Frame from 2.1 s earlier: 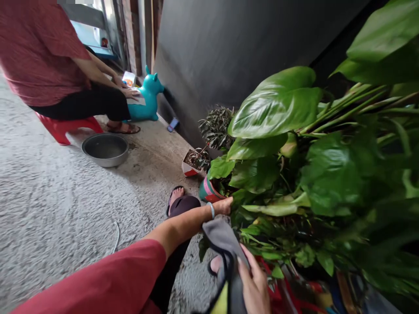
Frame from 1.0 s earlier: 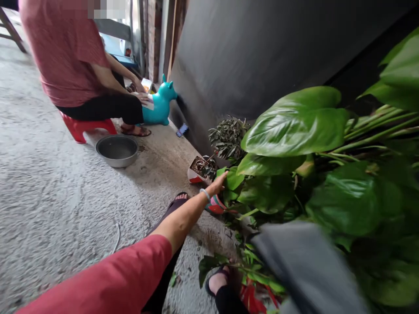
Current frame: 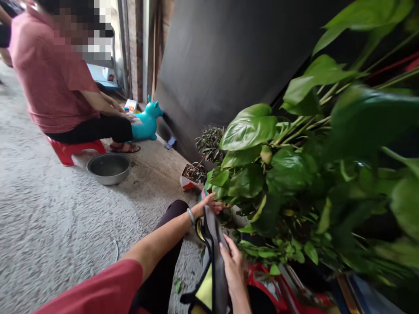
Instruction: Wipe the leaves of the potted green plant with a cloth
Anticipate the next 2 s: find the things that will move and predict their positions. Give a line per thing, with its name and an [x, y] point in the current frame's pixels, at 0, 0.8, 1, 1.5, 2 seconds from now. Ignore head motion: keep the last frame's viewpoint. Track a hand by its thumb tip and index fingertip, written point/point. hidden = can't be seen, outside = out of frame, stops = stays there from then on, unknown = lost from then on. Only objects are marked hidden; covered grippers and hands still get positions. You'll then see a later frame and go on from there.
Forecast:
gray and yellow cloth: [211, 266] [235, 289] [225, 292] [259, 281] [245, 191]
left hand: [215, 192]/[219, 199] [255, 295]/[244, 259] [241, 280]/[237, 258] [279, 282]/[264, 257] [257, 188]/[254, 173]
right hand: [222, 241]/[220, 233] [240, 300]/[248, 260] [271, 267]/[265, 252] [267, 228]/[261, 222] [268, 241]/[260, 232]

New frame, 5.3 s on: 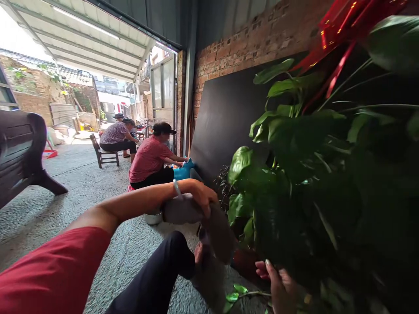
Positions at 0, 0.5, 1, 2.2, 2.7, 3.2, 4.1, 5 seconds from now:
gray and yellow cloth: hidden outside outside [254, 237] [245, 249] [238, 229] [229, 204] [268, 192]

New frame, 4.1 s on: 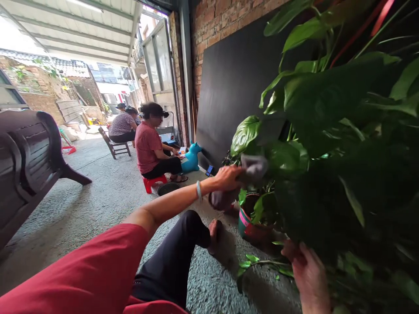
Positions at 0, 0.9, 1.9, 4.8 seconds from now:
gray and yellow cloth: [237, 184] [280, 168] [261, 196] [245, 202]
left hand: [239, 185]/[243, 173] [276, 177]/[284, 157] [269, 187]/[276, 172] [241, 197]/[255, 190]
right hand: [298, 242]/[297, 245] [296, 243]/[291, 247] [286, 232]/[285, 237] unknown

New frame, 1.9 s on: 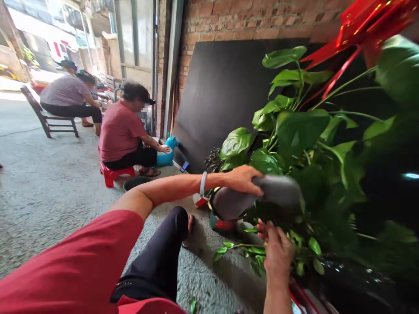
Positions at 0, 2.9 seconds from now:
gray and yellow cloth: [255, 195] [245, 200]
left hand: [264, 190]/[267, 179] [245, 197]/[251, 191]

